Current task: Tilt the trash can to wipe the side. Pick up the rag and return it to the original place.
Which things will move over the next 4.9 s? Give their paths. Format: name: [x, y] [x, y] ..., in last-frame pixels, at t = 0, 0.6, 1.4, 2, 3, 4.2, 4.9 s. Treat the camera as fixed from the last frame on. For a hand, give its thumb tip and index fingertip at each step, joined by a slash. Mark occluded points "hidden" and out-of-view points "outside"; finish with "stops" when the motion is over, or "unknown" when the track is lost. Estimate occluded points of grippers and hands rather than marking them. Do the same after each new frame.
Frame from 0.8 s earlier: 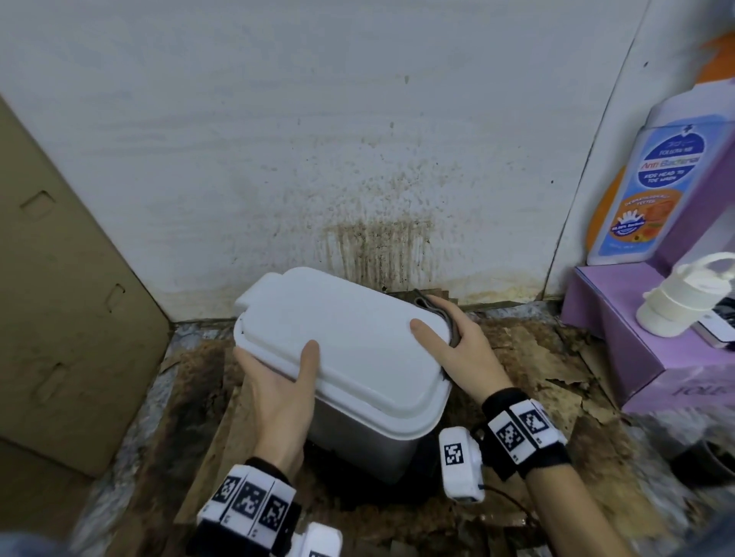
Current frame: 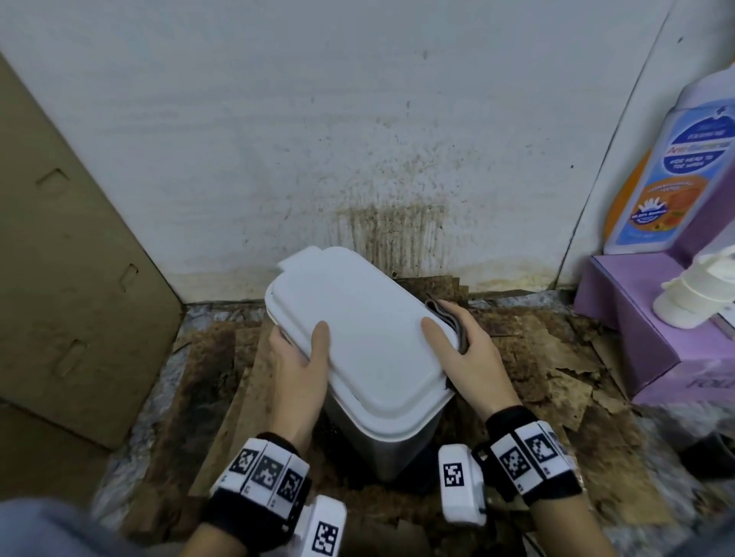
folded brown rag: [450, 323] [444, 322] [429, 347] [456, 327] [367, 348] [392, 341] outside
left hand: [325, 323]/[291, 312] [354, 336]/[303, 305] [330, 324]/[323, 284] [328, 325]/[314, 297] [336, 319]/[336, 294] [345, 305]/[347, 311] outside
right hand: [426, 316]/[434, 297] [414, 324]/[429, 294] [412, 343]/[435, 315] [457, 326]/[455, 304] [395, 342]/[385, 320] [447, 315]/[437, 333] outside

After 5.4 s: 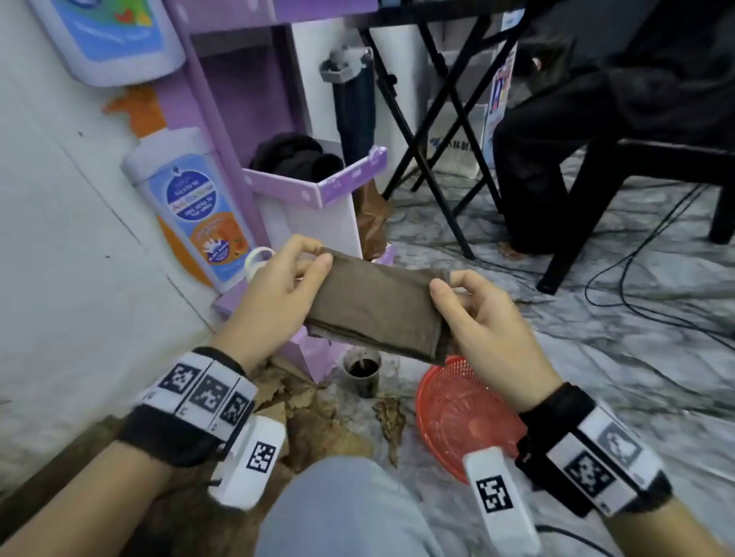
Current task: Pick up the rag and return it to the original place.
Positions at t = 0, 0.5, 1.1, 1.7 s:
folded brown rag: [377, 304] [458, 439] [469, 476] [467, 474]
left hand: [328, 256]/[329, 261] [436, 395]/[434, 396] [448, 435]/[445, 434] [433, 435]/[430, 424]
right hand: [436, 282]/[437, 300] [500, 441]/[498, 446] [505, 477]/[508, 477] [509, 479]/[516, 473]

